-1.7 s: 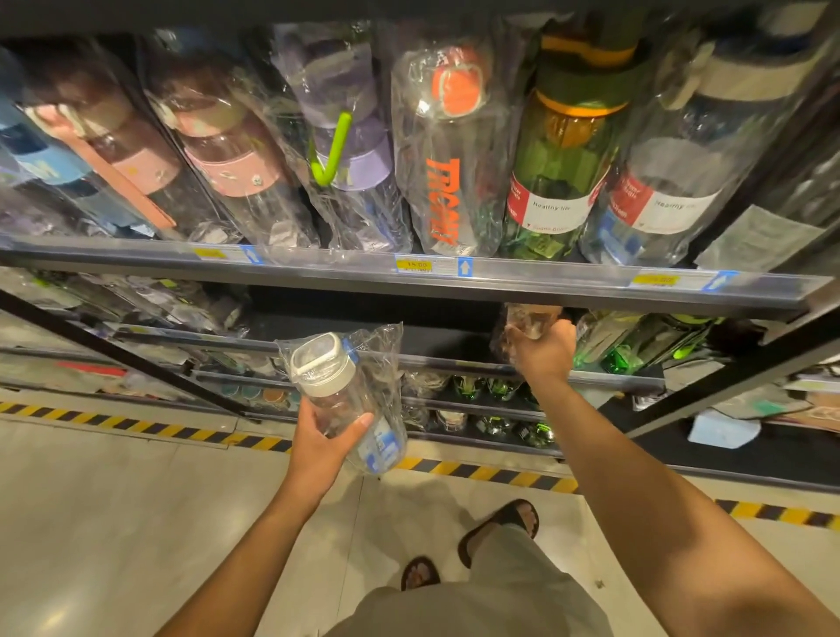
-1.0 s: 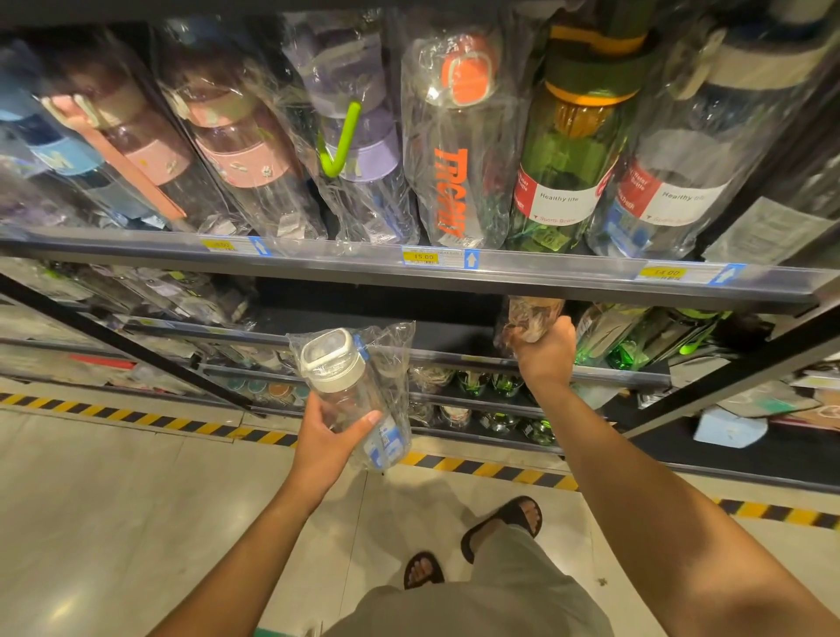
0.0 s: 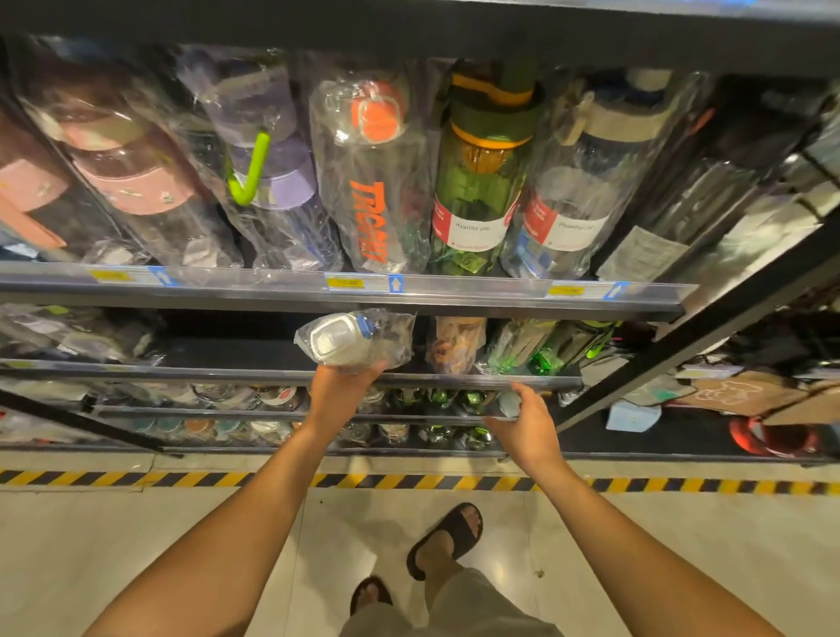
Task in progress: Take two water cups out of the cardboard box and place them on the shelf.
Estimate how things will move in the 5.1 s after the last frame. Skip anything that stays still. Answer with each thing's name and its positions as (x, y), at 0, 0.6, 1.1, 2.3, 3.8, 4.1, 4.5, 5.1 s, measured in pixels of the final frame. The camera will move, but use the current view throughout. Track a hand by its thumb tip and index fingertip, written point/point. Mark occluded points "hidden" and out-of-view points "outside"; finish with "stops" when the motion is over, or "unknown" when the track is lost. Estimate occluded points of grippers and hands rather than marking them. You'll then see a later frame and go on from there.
clear bottle with white lid: (360, 340) (395, 338) (396, 339) (433, 391) hidden hidden hidden hidden
left hand: (383, 369)/(371, 342) (401, 346)/(399, 342) (405, 347)/(376, 339) (631, 499)/(634, 416) outside outside outside outside
right hand: (482, 415)/(512, 384) (478, 417)/(501, 385) (477, 407)/(501, 377) (722, 508)/(745, 452) outside outside outside outside

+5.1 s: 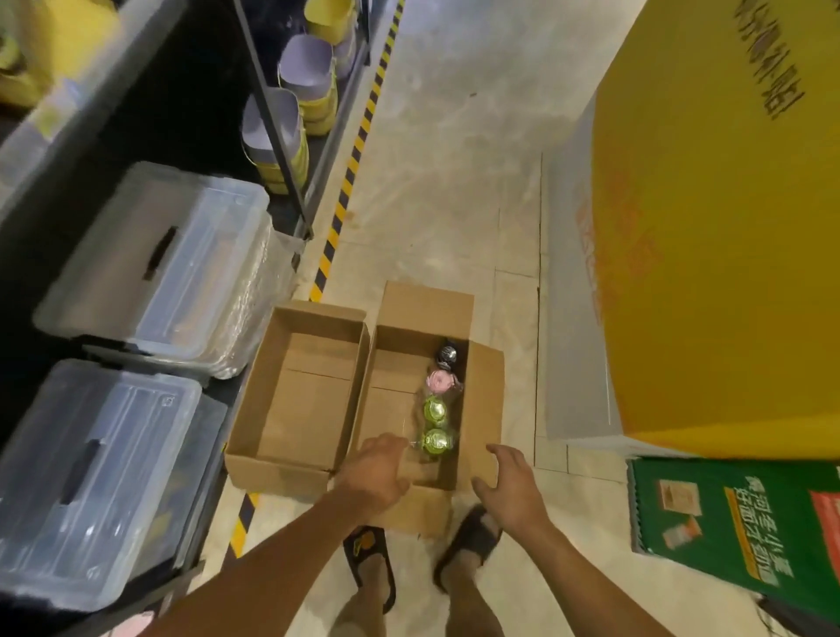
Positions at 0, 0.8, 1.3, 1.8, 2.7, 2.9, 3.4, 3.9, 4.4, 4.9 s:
green bottle with lime lid: (436, 443) (438, 443) (424, 450) (367, 435) (337, 418) (326, 397) (268, 326) (305, 321) (285, 314) (214, 291)
green bottle with lime lid and blue label: (436, 412) (436, 412) (436, 412) (433, 412) (433, 402) (427, 372) (391, 307) (416, 288) (412, 290) (341, 255)
left hand: (407, 477)/(408, 439) (445, 452)/(424, 427) (427, 453)/(411, 438) (369, 447)/(353, 429) (345, 425)/(323, 412) (319, 403)/(300, 383) (242, 252)/(221, 233) (178, 139)/(230, 180) (247, 263)/(242, 223) (103, 206)/(199, 219)
right hand: (473, 478)/(488, 448) (463, 420)/(464, 407) (452, 415)/(457, 403) (427, 421)/(447, 407) (424, 416)/(441, 395) (435, 391)/(438, 358) (391, 295)/(401, 208) (388, 137)/(414, 119) (437, 225)/(394, 163) (336, 188)/(325, 168)

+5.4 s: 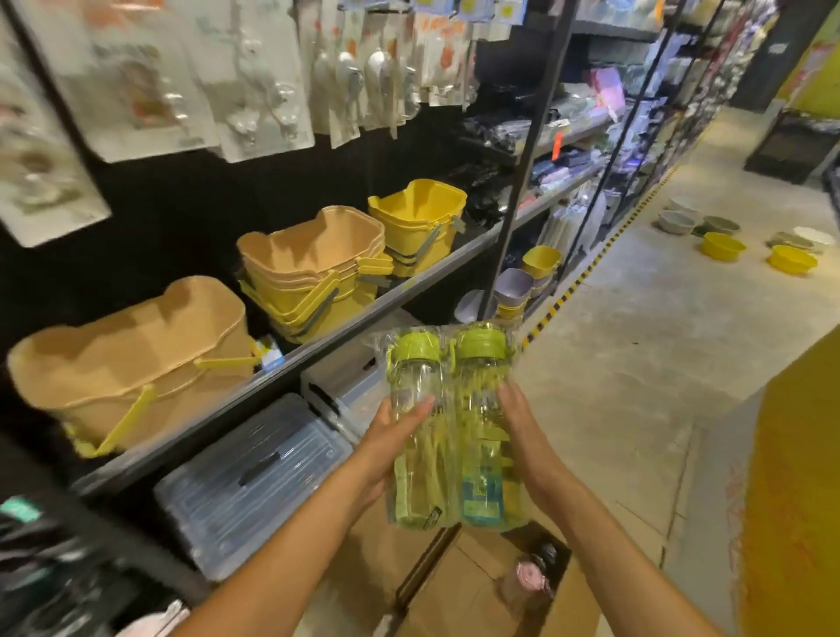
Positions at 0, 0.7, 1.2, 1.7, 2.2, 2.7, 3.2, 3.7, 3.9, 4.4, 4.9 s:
green bottle with lime lid: (419, 428) outside hidden hidden hidden hidden hidden hidden hidden hidden hidden
green bottle with lime lid and blue label: (484, 427) outside hidden hidden hidden hidden hidden hidden hidden hidden hidden
left hand: (433, 395)/(392, 389) outside unknown
right hand: (499, 379)/(497, 371) outside/(261, 552) unknown

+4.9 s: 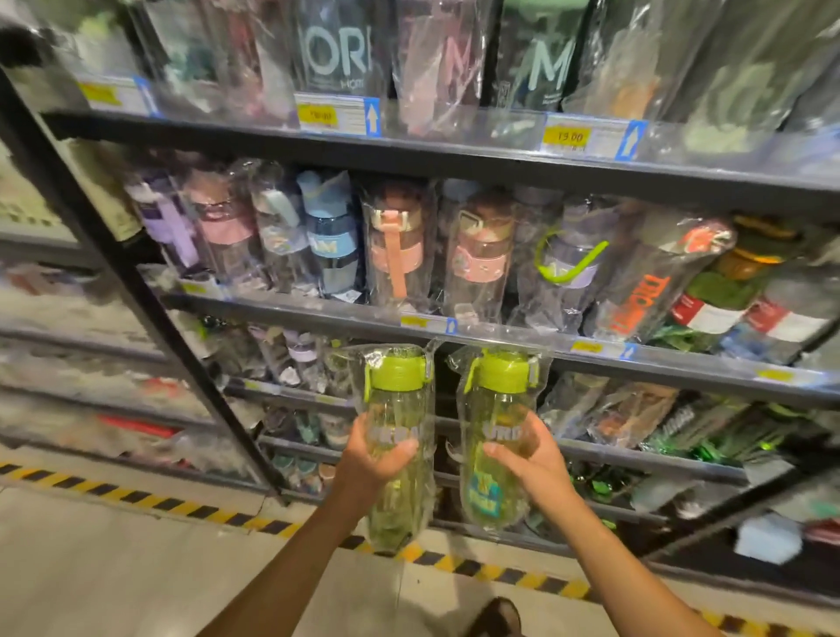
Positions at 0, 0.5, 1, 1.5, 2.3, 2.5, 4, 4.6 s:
green bottle with lime lid: (398, 447) (402, 432) (399, 416) (399, 420) (415, 391) (432, 384) (461, 386) (470, 389)
green bottle with lime lid and blue label: (496, 437) (527, 392) (513, 390) (514, 389) (509, 395) (509, 395) (510, 394) (521, 396)
left hand: (416, 445)/(383, 419) (422, 444)/(400, 410) (419, 420)/(390, 397) (419, 433)/(386, 399) (445, 423)/(421, 402) (453, 410)/(440, 401) (464, 410)/(444, 383) (472, 411)/(452, 386)
right hand: (478, 446)/(510, 408) (494, 413)/(513, 414) (492, 411)/(511, 402) (488, 395)/(520, 396) (510, 442)/(546, 424) (517, 454)/(546, 436) (483, 410)/(523, 402) (497, 409)/(527, 410)

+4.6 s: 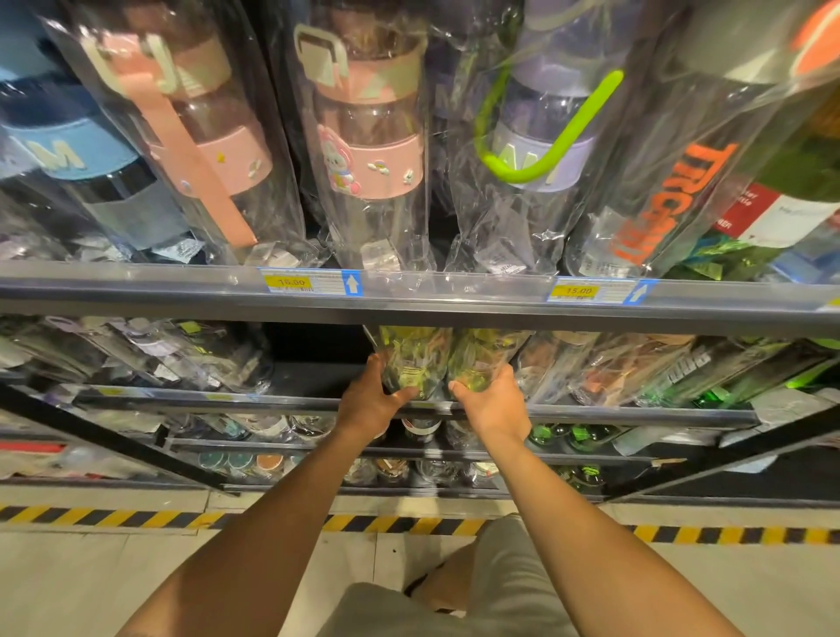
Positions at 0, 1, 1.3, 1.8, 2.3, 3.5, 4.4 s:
left hand: (418, 388)/(389, 356) (392, 459)/(372, 384) (480, 501)/(477, 408) outside outside outside outside
right hand: (451, 381)/(491, 375) (478, 438)/(527, 410) (588, 501)/(634, 426) outside unknown

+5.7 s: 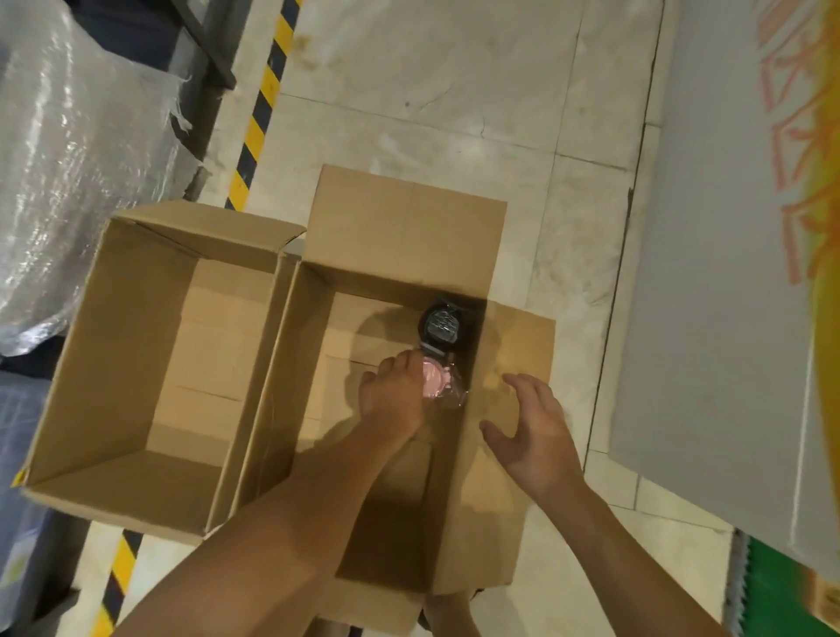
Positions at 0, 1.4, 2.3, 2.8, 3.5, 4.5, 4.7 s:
clear bottle with pink lid: (433, 380) (225, 478) hidden hidden hidden hidden hidden
dark bottle with black lid: (441, 327) (413, 339) hidden hidden hidden hidden hidden
left hand: (429, 403)/(415, 355) (206, 511)/(186, 440) unknown
right hand: (481, 426)/(503, 380) (410, 358)/(451, 306) unknown

